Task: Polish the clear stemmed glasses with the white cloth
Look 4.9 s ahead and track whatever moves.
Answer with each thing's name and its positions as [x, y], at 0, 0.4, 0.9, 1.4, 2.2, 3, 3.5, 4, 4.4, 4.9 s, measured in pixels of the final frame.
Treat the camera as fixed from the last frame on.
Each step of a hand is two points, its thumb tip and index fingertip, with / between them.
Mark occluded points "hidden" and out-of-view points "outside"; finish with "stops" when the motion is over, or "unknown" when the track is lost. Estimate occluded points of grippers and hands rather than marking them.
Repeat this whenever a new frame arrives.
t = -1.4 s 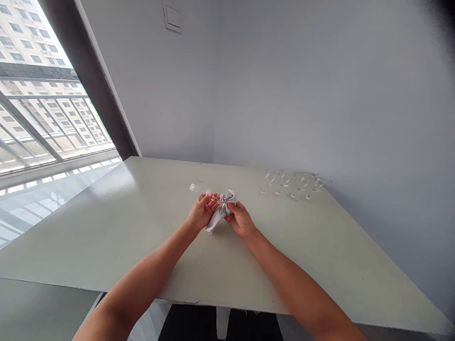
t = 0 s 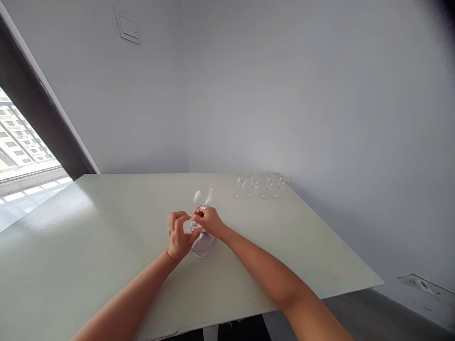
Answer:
white cloth: [202, 243] [210, 229] [208, 230] [206, 236] [220, 240] [309, 226] [278, 254] [205, 231] [201, 214] [97, 213]
clear stemmed glass: [200, 204] [222, 184] [229, 188] stops
left hand: [203, 226]/[193, 217] [217, 247]/[215, 243] [214, 244]/[214, 243] [188, 225]/[192, 211] [200, 223]/[201, 219] [199, 224]/[201, 222] [200, 224]/[204, 221] [211, 226]/[206, 211] [213, 219]/[205, 205] [118, 210]/[103, 209]
right hand: [193, 215]/[195, 221] [213, 193]/[214, 196] [225, 195]/[226, 198] [216, 211]/[217, 208] [227, 218]/[226, 210] [298, 223]/[302, 216] [268, 259]/[267, 238] [202, 236]/[196, 225] [224, 218]/[220, 213] [223, 220]/[219, 217]

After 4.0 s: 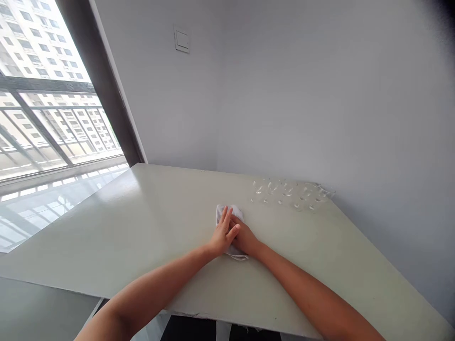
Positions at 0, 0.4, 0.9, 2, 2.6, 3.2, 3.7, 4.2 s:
white cloth: [230, 228] [227, 211] [144, 195] [241, 250] [247, 258] stops
clear stemmed glass: [257, 190] [257, 190] [257, 190] [257, 190] [256, 190] [165, 181] [157, 179] [157, 179]
left hand: [236, 225]/[232, 209] [238, 219]/[232, 203] [159, 195]/[149, 192] [254, 267]/[252, 240] [259, 198]/[254, 190] [172, 180]/[171, 181] unknown
right hand: [227, 233]/[222, 221] [250, 220]/[246, 214] [249, 222]/[245, 218] [268, 213]/[266, 209] [268, 213]/[265, 209] [263, 214]/[261, 210] [264, 213]/[261, 209] [268, 212]/[266, 209]

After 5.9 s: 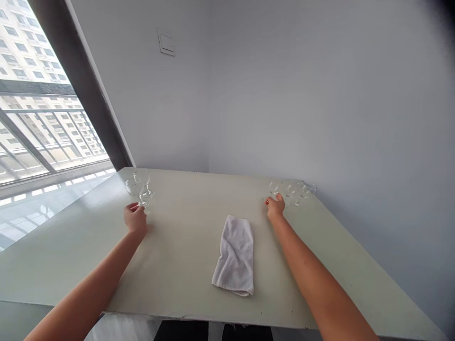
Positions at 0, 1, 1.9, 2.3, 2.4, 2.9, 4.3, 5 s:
clear wide stemmed glass: [274, 192] [144, 206] [125, 207] stops
clear wide stemmed glass: [291, 193] [291, 193] [291, 193] [252, 188] [232, 194] [159, 224] [104, 229] [103, 229]
small clear stemmed glass: [304, 193] [304, 193] [304, 193] [304, 193] [304, 193] [304, 193] [269, 189] [162, 222]
left hand: [149, 209]/[145, 205] [156, 207]/[157, 208] [128, 219]/[119, 211] [168, 213]/[162, 202] [191, 216]/[189, 205] [172, 224]/[171, 220] [123, 237]/[123, 233] [174, 224]/[174, 221]
right hand: [267, 198]/[273, 193] [236, 217]/[233, 216] [283, 197]/[288, 192] [247, 196]/[250, 192] [230, 204]/[231, 198] [219, 228]/[214, 219] [261, 196]/[265, 187] [200, 241]/[198, 218]

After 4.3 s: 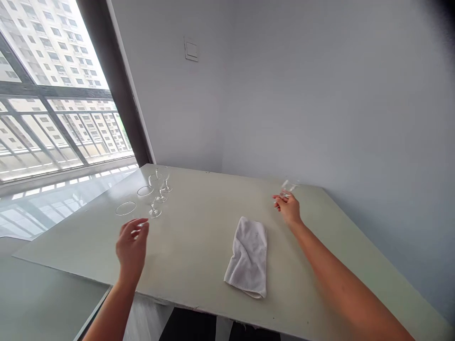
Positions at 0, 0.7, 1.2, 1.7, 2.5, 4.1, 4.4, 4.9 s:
white cloth: [247, 258] [247, 258] [247, 258] [243, 254] [260, 194] [303, 273] [308, 240] [250, 234]
small clear stemmed glass: [287, 192] [182, 215] [169, 200] stops
left hand: [147, 224]/[147, 221] [191, 218]/[190, 216] [176, 199]/[174, 198] [185, 218]/[182, 213] [202, 219]/[203, 215] [204, 220]/[205, 216] [203, 218]/[203, 215] [176, 209]/[166, 204]
right hand: [277, 199]/[281, 191] [215, 236]/[214, 215] [248, 234]/[244, 221] [234, 251]/[233, 235] [251, 196]/[255, 190] [289, 281]/[284, 254] [295, 233]/[299, 235] [245, 233]/[243, 222]

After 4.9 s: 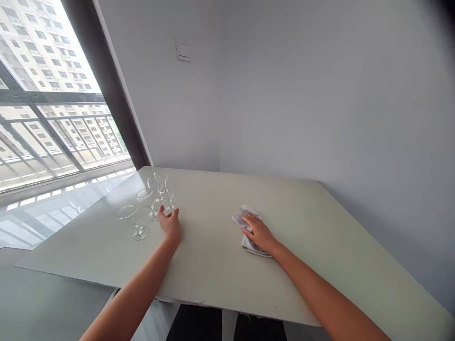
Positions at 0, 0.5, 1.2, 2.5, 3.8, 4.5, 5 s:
white cloth: [250, 230] [253, 232] [261, 232] [245, 235] [243, 241] stops
small clear stemmed glass: [168, 201] [167, 197] [227, 205] [240, 218] [237, 224] [236, 228] [237, 223]
left hand: [177, 210]/[166, 206] [181, 197]/[173, 194] [227, 214]/[223, 206] [239, 228]/[238, 213] [230, 228]/[230, 223] [228, 230]/[224, 232] [231, 227]/[231, 221]
right hand: [245, 229]/[243, 219] [245, 232]/[244, 223] [268, 210]/[265, 214] [248, 223]/[246, 230] [245, 230]/[242, 232] [245, 235]/[241, 237] [247, 224]/[244, 233]

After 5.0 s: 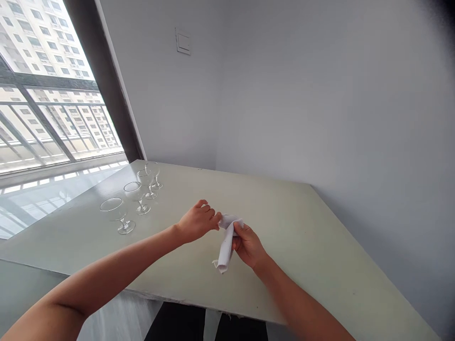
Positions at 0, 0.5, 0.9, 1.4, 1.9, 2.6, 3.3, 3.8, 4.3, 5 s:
white cloth: [227, 240] [232, 225] [235, 213] [237, 229] [243, 207] [231, 228] [227, 222] [233, 219] [217, 246] [224, 247]
small clear stemmed glass: [224, 222] [212, 231] [213, 217] [234, 230] [243, 208] [226, 206] [216, 204] [217, 202] [210, 199] [247, 192]
left hand: [219, 225]/[219, 219] [208, 236]/[207, 241] [205, 224]/[205, 224] [223, 232]/[227, 221] [235, 218]/[240, 200] [234, 210]/[232, 206] [222, 205]/[221, 206] [217, 202]/[216, 196] [216, 200]/[206, 189] [229, 214]/[221, 194]

